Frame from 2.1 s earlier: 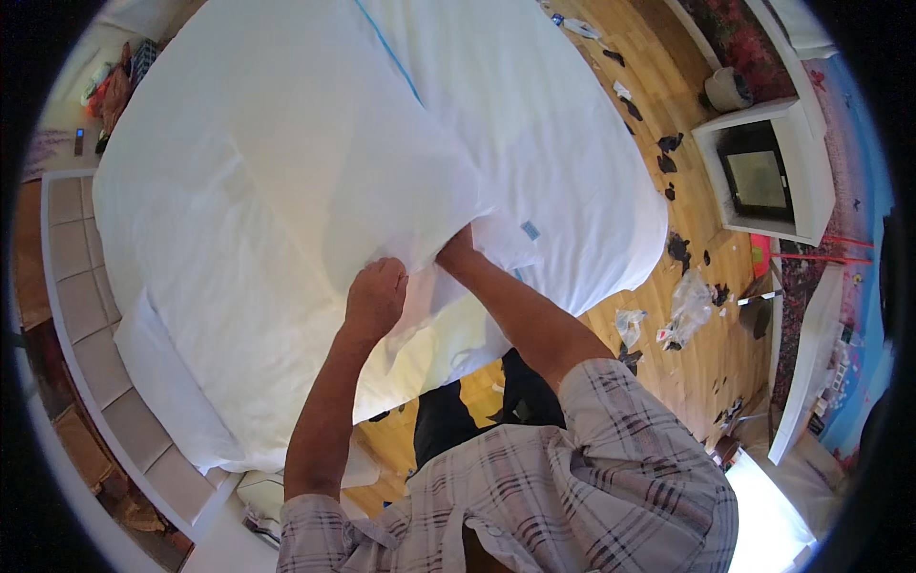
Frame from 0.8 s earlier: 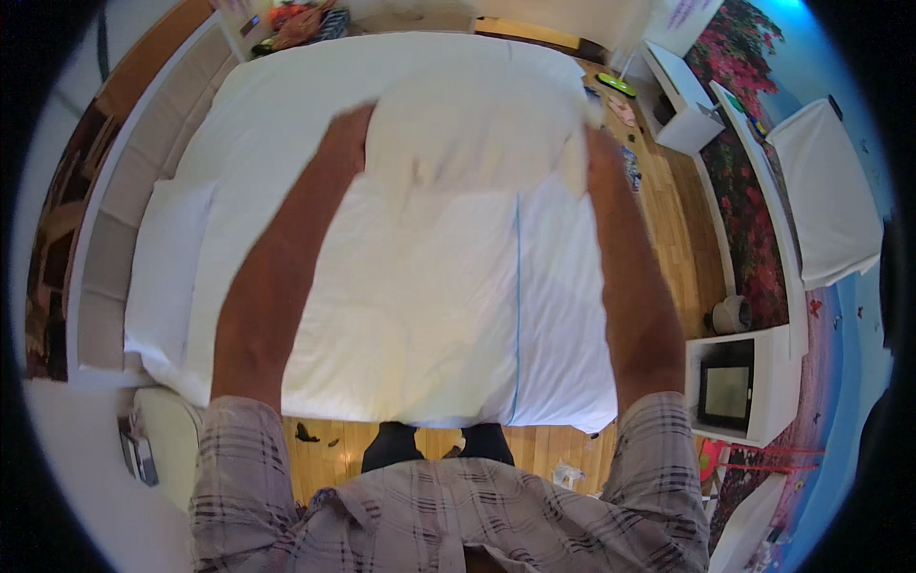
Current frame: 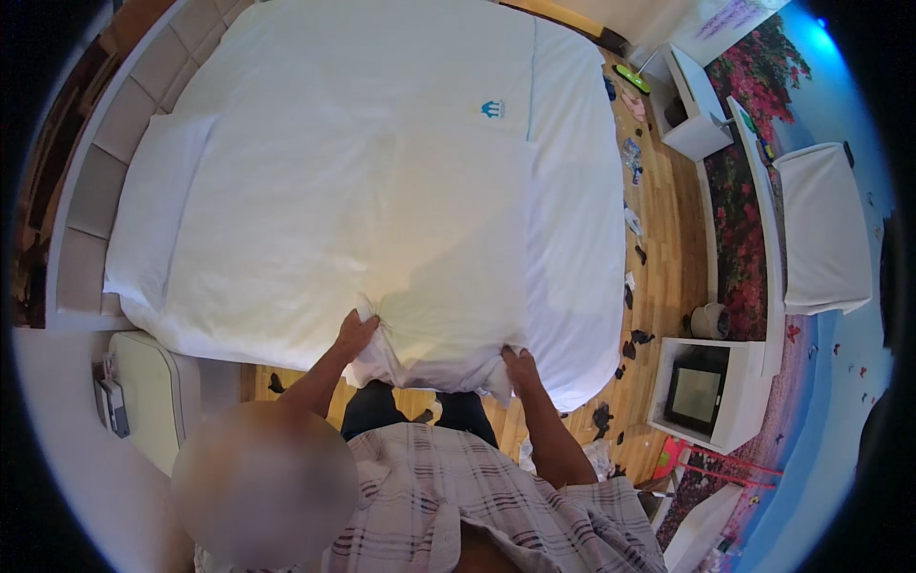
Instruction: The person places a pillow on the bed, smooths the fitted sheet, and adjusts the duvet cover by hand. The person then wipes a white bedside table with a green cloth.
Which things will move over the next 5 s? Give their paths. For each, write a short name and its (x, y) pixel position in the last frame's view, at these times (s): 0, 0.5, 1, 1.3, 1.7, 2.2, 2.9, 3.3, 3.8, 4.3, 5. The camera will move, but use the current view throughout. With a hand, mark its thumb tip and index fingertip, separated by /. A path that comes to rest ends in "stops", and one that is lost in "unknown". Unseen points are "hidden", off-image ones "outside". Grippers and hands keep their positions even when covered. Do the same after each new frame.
white pillow: (451, 251) (490, 172) (446, 254) (446, 254) (446, 254) (446, 254) (446, 254) (446, 254) (446, 254) (446, 254) (459, 305)
left hand: (379, 320)/(366, 314) (302, 77)/(344, 78) (443, 226)/(429, 196) (455, 239)/(453, 213) (449, 240)/(449, 219) (456, 269)/(457, 240) (452, 257)/(456, 227) (455, 247)/(456, 222) (461, 309)/(455, 280) (437, 377)/(424, 353) (330, 306)/(338, 301)
right hand: (506, 349)/(507, 347) (705, 210)/(680, 184) (478, 243)/(499, 220) (461, 235)/(471, 209) (456, 234)/(463, 214) (459, 274)/(465, 244) (470, 255)/(482, 230) (467, 246)/(474, 223) (459, 218)/(466, 189) (474, 196)/(487, 173) (564, 297)/(566, 299)

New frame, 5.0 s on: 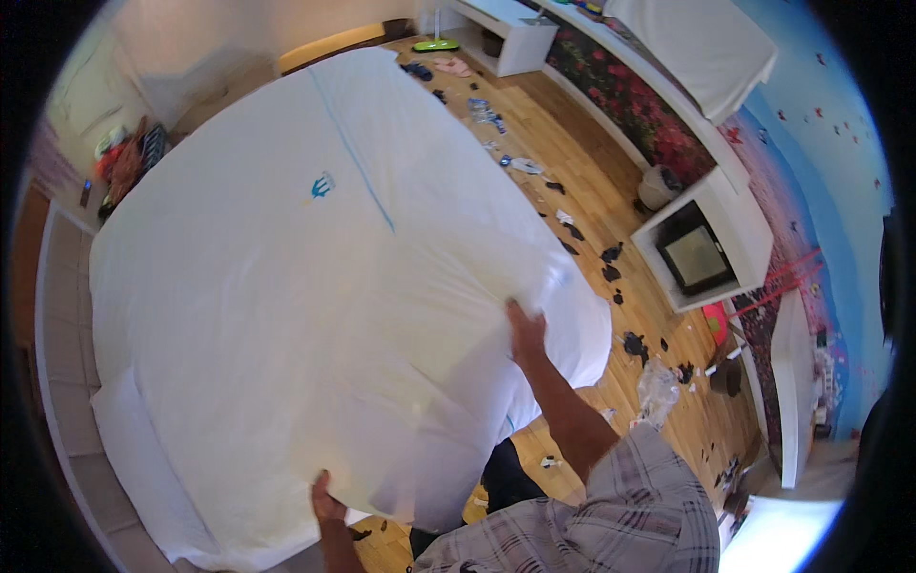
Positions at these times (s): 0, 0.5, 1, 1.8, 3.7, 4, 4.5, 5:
white pillow: (422, 380) (446, 385) (428, 375) (600, 344) (507, 24) (454, 11) outside outside
left hand: (320, 472)/(324, 461) (326, 459)/(335, 454) (318, 473)/(301, 463) (568, 350)/(539, 340) (491, 2)/(478, 10) outside/(417, 8) outside outside/(337, 2)
right hand: (504, 304)/(509, 300) (547, 355)/(579, 332) (532, 328)/(557, 308) (675, 338)/(669, 333) (548, 25)/(543, 31) (500, 5)/(497, 11) outside outside

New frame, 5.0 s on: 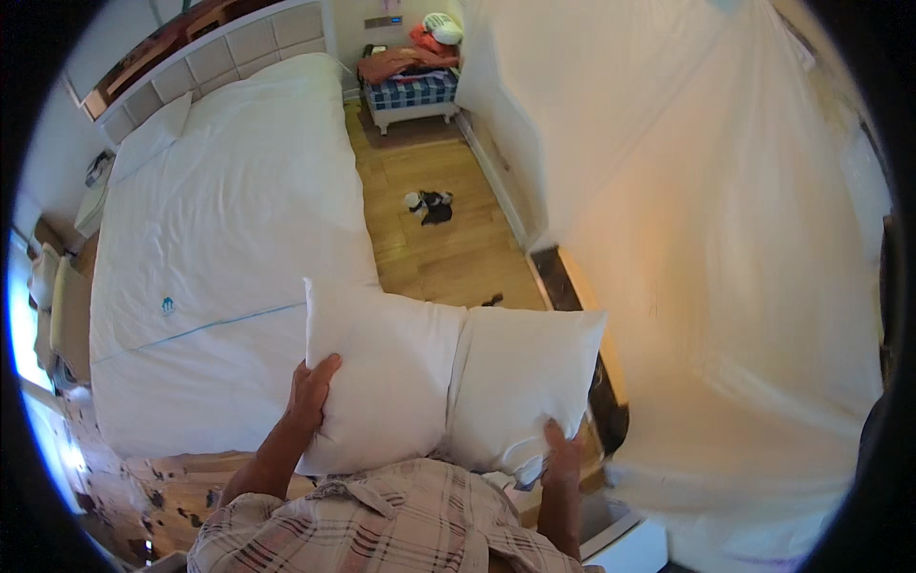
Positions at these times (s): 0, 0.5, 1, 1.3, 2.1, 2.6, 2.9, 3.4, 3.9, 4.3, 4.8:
white pillow: (444, 384) (447, 203) (436, 113) (402, 90) (310, 80) (268, 124) (275, 145) (256, 127) stops
left hand: (337, 361)/(343, 357) (348, 219)/(349, 226) (358, 138)/(353, 151) (338, 122)/(334, 134) (273, 134)/(273, 147) (247, 185)/(250, 203) (278, 200)/(264, 212) (250, 119)/(241, 121) (231, 145)/(217, 154) (261, 118)/(246, 125) (275, 113)/(262, 118)
right hand: (549, 424)/(556, 410) (543, 240)/(542, 232) (511, 132)/(509, 134) (471, 101)/(472, 105) (349, 60)/(348, 66) (281, 86)/(279, 94) (307, 108)/(304, 110) (256, 119)/(251, 119) (283, 90)/(275, 85) (286, 93)/(278, 88) (261, 84)/(258, 80)

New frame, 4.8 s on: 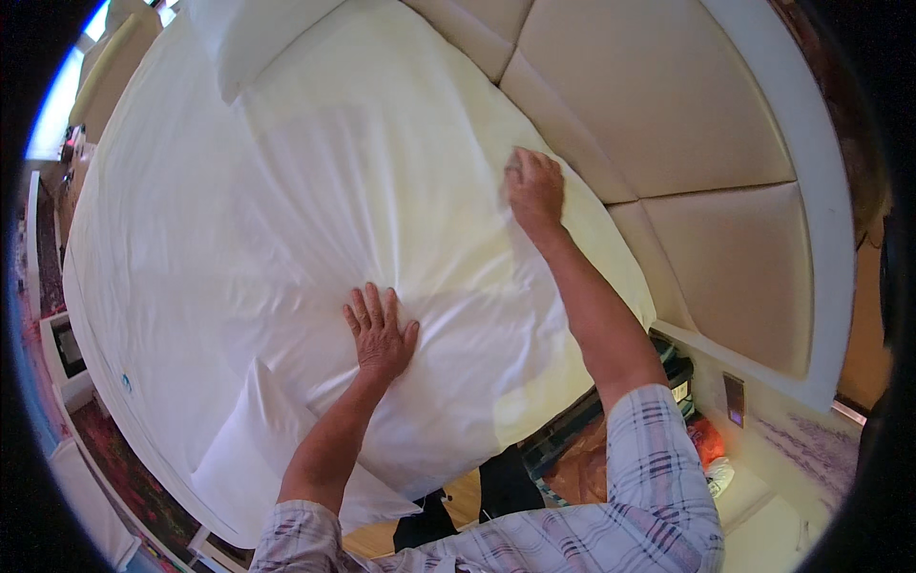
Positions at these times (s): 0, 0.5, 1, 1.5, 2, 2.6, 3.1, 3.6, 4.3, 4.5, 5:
white duvet with blue stripe: (215, 258) (215, 258) (215, 258) (218, 254) (209, 268) (193, 244) (197, 259) stops
left hand: (413, 324)/(387, 292) (411, 328)/(386, 296) (408, 327)/(383, 294) (408, 328)/(384, 296) (390, 318)/(357, 292) (271, 248)/(240, 250) (274, 265)/(240, 270) (248, 264)/(217, 269) (258, 262)/(231, 256) (253, 256)/(228, 251) (317, 260)/(285, 246)
right hand: (506, 172)/(515, 147) (488, 141)/(505, 121) (470, 164)/(478, 163) (428, 185)/(437, 195) (491, 137)/(506, 131) (513, 137)/(528, 133) (455, 83)/(450, 97) (459, 34)/(472, 32) (299, 206)/(280, 181) (327, 203)/(309, 175) (552, 281)/(569, 249)

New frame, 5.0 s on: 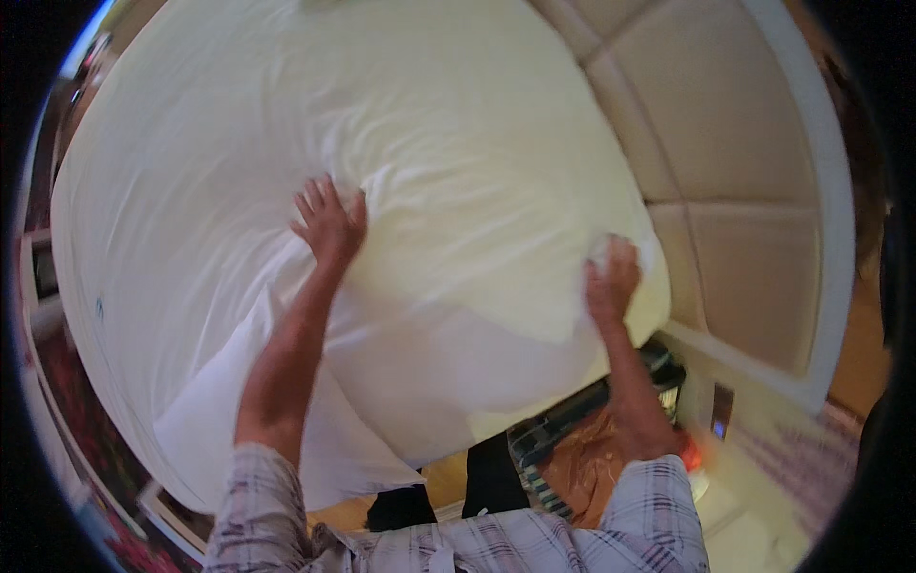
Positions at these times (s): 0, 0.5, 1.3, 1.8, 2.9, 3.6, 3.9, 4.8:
white pillow: (308, 415) (308, 415) (308, 415) (269, 428) (532, 141) (525, 148) (434, 168) (434, 168)
left hand: (358, 197)/(325, 177) (492, 408)/(495, 378) (256, 506)/(233, 512) (235, 501)/(236, 481) (460, 225)/(416, 195) (504, 145)/(483, 109) (496, 328)/(493, 289) (347, 460)/(332, 425)
right hand: (588, 264)/(610, 236) (575, 336)/(598, 315) (388, 407)/(405, 362) (312, 450)/(322, 425) (595, 344)/(612, 313) (559, 160)/(572, 136) (611, 307)/(639, 296) (405, 462)/(409, 449)

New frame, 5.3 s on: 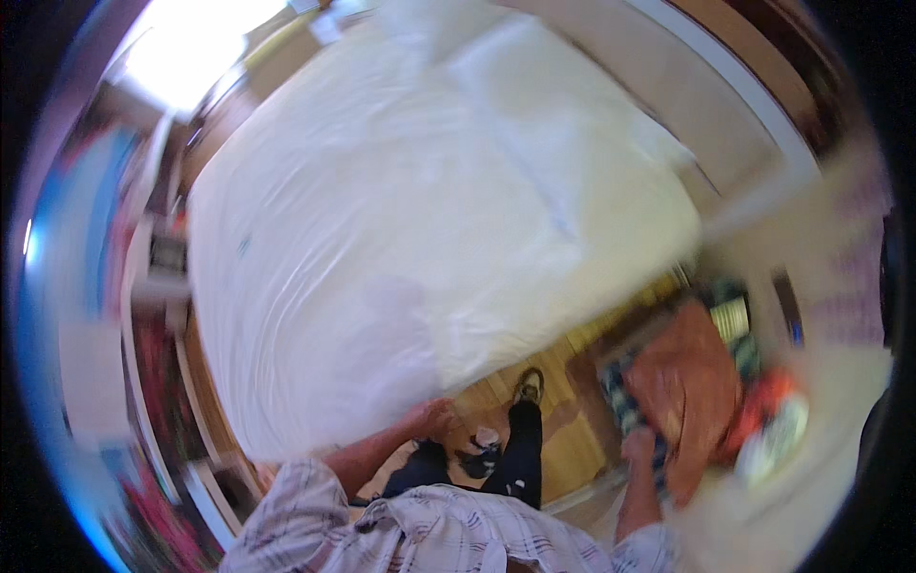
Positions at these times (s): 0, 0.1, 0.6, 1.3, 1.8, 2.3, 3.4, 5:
white duvet with blue stripe: (358, 201) (358, 201) (358, 201) (358, 201) (358, 201) (203, 363) (210, 346) (207, 348)
left hand: (450, 413)/(450, 400) (432, 418)/(431, 405) (350, 513)/(356, 512) (366, 546)/(373, 545) (293, 523)/(304, 525) (251, 464)/(261, 465) (244, 442)/(252, 440) (232, 483)/(237, 473)
right hand: (632, 429)/(630, 434) (622, 427)/(620, 428) (392, 413)/(396, 402) (369, 415)/(371, 414) (333, 459)/(335, 461) (279, 438)/(284, 440) (263, 411)/(267, 420) (272, 408)/(276, 415)

